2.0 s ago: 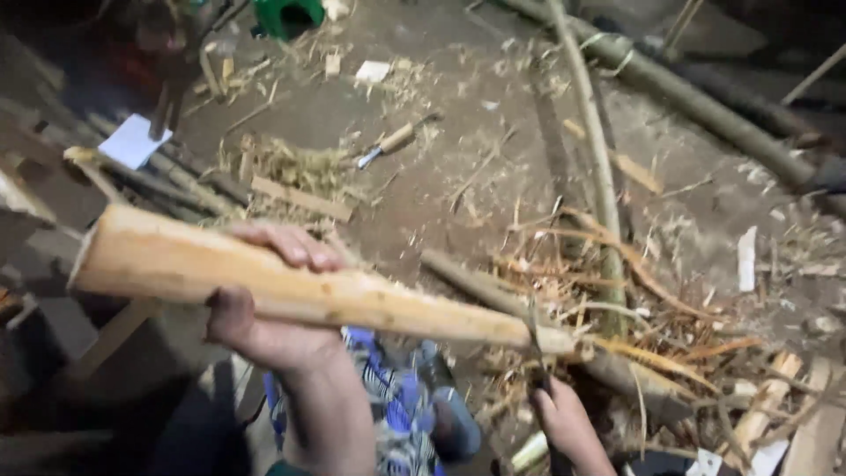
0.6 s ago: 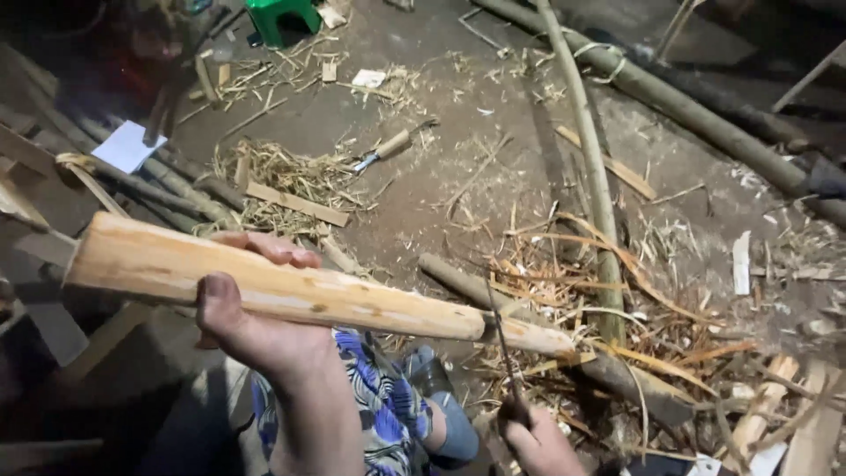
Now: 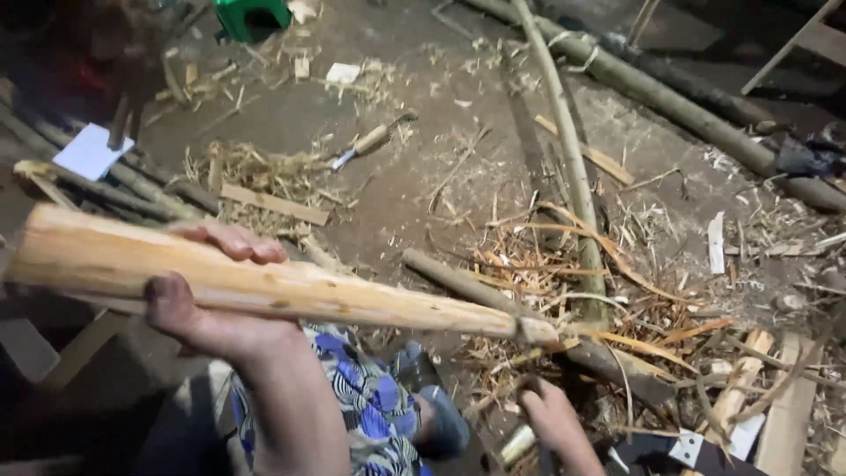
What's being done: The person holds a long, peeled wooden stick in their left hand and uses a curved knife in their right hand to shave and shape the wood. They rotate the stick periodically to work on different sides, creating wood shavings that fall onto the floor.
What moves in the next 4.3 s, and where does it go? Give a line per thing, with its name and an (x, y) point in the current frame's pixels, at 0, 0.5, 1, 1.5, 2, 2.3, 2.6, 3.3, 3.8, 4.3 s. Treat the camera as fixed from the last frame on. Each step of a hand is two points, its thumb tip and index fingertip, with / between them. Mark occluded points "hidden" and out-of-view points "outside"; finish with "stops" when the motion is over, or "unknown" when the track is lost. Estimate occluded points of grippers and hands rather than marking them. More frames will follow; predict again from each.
long peeled wooden stick: (288, 290) (281, 294) (287, 293) (299, 265) (388, 173) (389, 186) (570, 200) (459, 327) (432, 320) (313, 255)
curved hooked knife: (521, 360) (485, 362) (545, 374) (534, 362) (567, 383) (561, 376) (540, 374) (531, 403) (535, 404) (530, 379)
left hand: (172, 281)/(201, 237) (157, 304)/(203, 247) (167, 291)/(210, 240) (318, 286)/(317, 224) (518, 274)/(496, 242) (469, 263)/(462, 214) (456, 250)/(473, 231) (458, 346)/(460, 333) (454, 361)/(481, 301) (293, 221)/(301, 219)
right hand: (525, 402)/(516, 408) (485, 416)/(487, 421) (535, 397)/(526, 406) (528, 397)/(521, 401) (557, 402)/(546, 409) (550, 399)/(546, 401) (536, 411)/(540, 396) (603, 380)/(568, 368) (636, 384)/(594, 380) (545, 393)/(532, 394)

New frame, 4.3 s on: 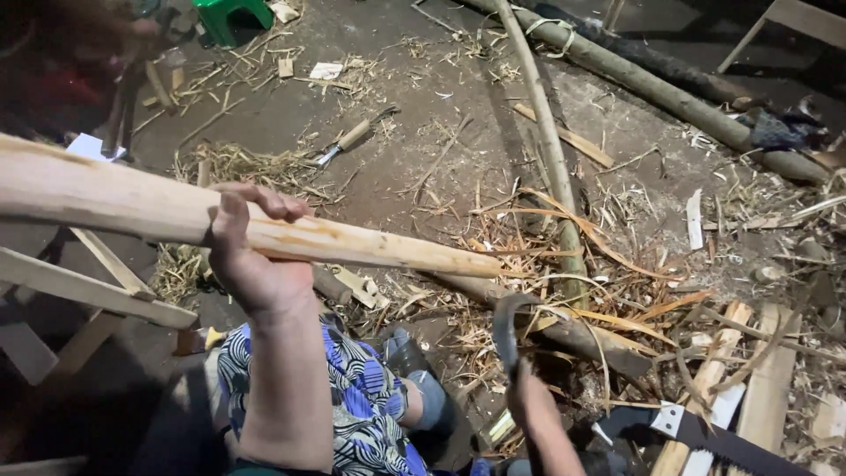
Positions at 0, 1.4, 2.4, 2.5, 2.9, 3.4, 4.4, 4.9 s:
long peeled wooden stick: (264, 233) (254, 250) (268, 232) (272, 239) (270, 236) (290, 232) (294, 240) (299, 236)
curved hooked knife: (509, 354) (496, 316) (383, 299) (397, 303) (484, 316) (411, 313) (459, 323) (510, 320)
left hand: (240, 200)/(253, 201) (248, 223)/(225, 222) (292, 212)/(229, 220) (297, 215)/(225, 231) (237, 218)/(206, 200) (267, 212)/(252, 200) (241, 210)/(222, 204) (259, 203)/(240, 203)
right hand: (522, 366)/(513, 369) (487, 341)/(480, 347) (403, 379)/(395, 354) (411, 360)/(406, 348) (482, 337)/(481, 341) (421, 374)/(420, 368) (454, 355)/(455, 358) (499, 343)/(497, 348)

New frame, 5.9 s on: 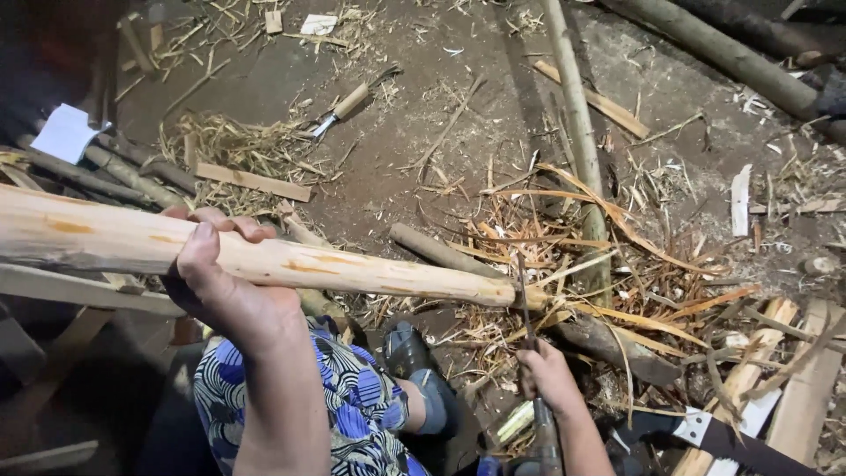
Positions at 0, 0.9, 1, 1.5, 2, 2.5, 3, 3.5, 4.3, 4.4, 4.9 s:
long peeled wooden stick: (271, 262) (279, 257) (275, 254) (288, 253) (289, 251) (277, 248) (287, 246) (277, 250) (230, 262) (225, 268) (210, 270)
curved hooked knife: (529, 328) (461, 319) (512, 321) (503, 321) (512, 321) (552, 327) (539, 325) (556, 334) (433, 336) (399, 330) (415, 332)
left hand: (208, 233)/(182, 218) (198, 217)/(162, 233) (199, 218)/(168, 232) (204, 228)/(188, 205) (215, 227)/(198, 204) (217, 226)/(200, 206) (221, 224)/(200, 203) (218, 225)/(196, 206) (214, 264)/(219, 232) (217, 271)/(221, 240) (220, 277)/(219, 245)
right hand: (516, 356)/(516, 363) (465, 370)/(463, 368) (502, 354)/(499, 357) (491, 357)/(489, 358) (496, 357)/(493, 356) (530, 357)/(523, 359) (524, 353)/(521, 359) (545, 356)/(538, 361) (445, 387)/(442, 384) (423, 409)/(418, 401) (444, 412)/(437, 398)

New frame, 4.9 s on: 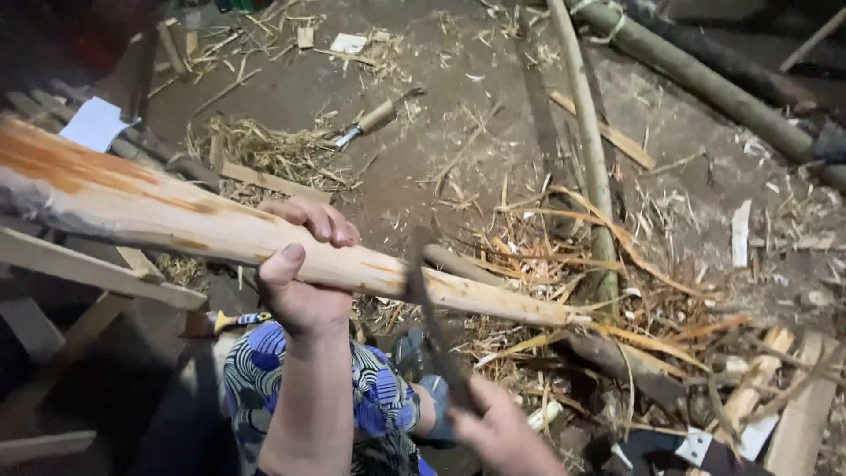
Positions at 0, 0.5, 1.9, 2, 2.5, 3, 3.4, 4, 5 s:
long peeled wooden stick: (291, 251) (320, 254) (334, 254) (331, 261) (348, 258) (345, 268) (350, 261) (346, 257) (331, 252)
curved hooked knife: (436, 337) (473, 334) (542, 347) (563, 363) (565, 358) (517, 344) (469, 331) (522, 344) (543, 350)
left hand: (301, 258)/(299, 230) (291, 245)/(293, 220) (279, 236)/(291, 210) (278, 240)/(291, 216) (271, 228)/(286, 207) (280, 235)/(287, 229) (270, 219)/(273, 216) (256, 207)/(260, 208) (229, 216)/(265, 204)
right hand: (461, 416)/(454, 402) (482, 392)/(479, 389) (528, 387)/(523, 381) (548, 384)/(545, 386) (553, 378)/(550, 381) (509, 377)/(506, 379) (471, 392)/(471, 396) (518, 375)/(513, 376) (533, 374)/(531, 379)

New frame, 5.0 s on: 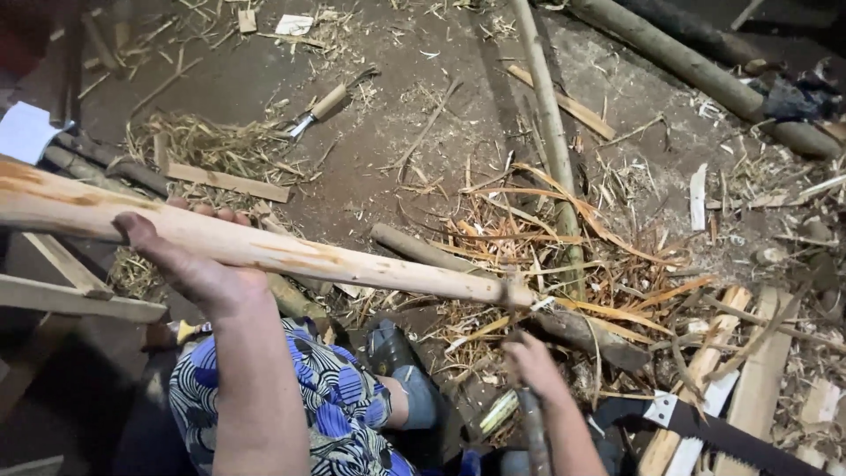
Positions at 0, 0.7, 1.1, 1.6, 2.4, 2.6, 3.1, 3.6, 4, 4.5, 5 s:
long peeled wooden stick: (264, 251) (256, 251) (228, 265) (263, 256) (282, 252) (279, 253) (265, 255) (282, 253) (252, 257) (213, 270) (223, 272)
curved hooked knife: (513, 324) (512, 325) (420, 313) (445, 314) (482, 324) (474, 318) (518, 323) (475, 317) (425, 315) (403, 332) (439, 325)
left hand: (129, 225)/(183, 206) (123, 245)/(177, 207) (125, 275)/(202, 224) (191, 223)/(190, 211) (190, 217)/(188, 204) (182, 220)/(181, 203) (181, 217)/(183, 218) (199, 228)/(184, 204) (229, 246)/(214, 219) (248, 270)/(225, 243) (248, 267)/(225, 244)
right hand: (505, 348)/(503, 354) (505, 345)/(507, 353) (432, 371)/(424, 364) (453, 364)/(452, 365) (482, 353)/(478, 355) (474, 353)/(470, 355) (504, 348)/(501, 348) (469, 355)/(467, 358) (436, 381)/(437, 382) (431, 408)/(433, 404) (449, 388)/(455, 389)

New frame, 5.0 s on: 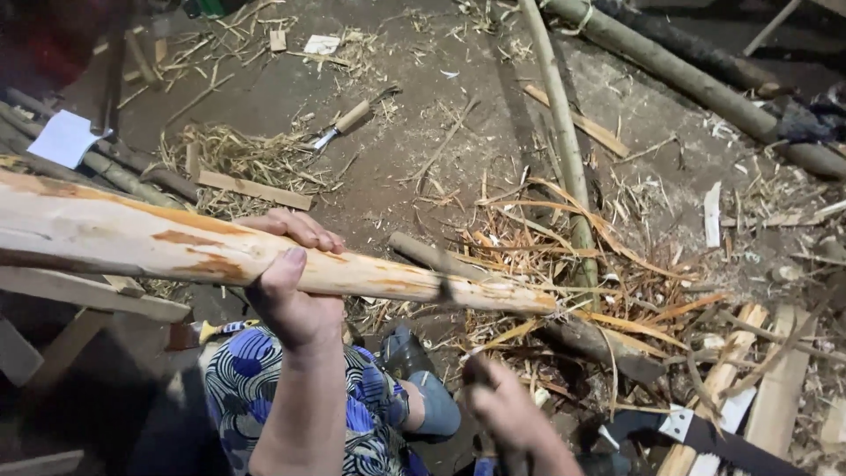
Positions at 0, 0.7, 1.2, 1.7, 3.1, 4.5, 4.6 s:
long peeled wooden stick: (280, 262) (279, 270) (286, 267) (290, 287) (308, 276) (308, 270) (301, 269)
curved hooked knife: (457, 331) (483, 330) (498, 341) (463, 345) (436, 339) (451, 326) (513, 327)
left hand: (302, 258)/(282, 237) (302, 261)/(279, 233) (309, 271)/(289, 244) (314, 295)/(297, 260) (314, 278)/(293, 250) (288, 256)/(275, 234) (285, 256)/(273, 233)
right hand: (467, 392)/(472, 394) (484, 385)/(476, 379) (501, 385)/(495, 381) (474, 407)/(461, 401) (465, 425)/(455, 413) (472, 396)/(468, 398) (510, 373)/(503, 375)

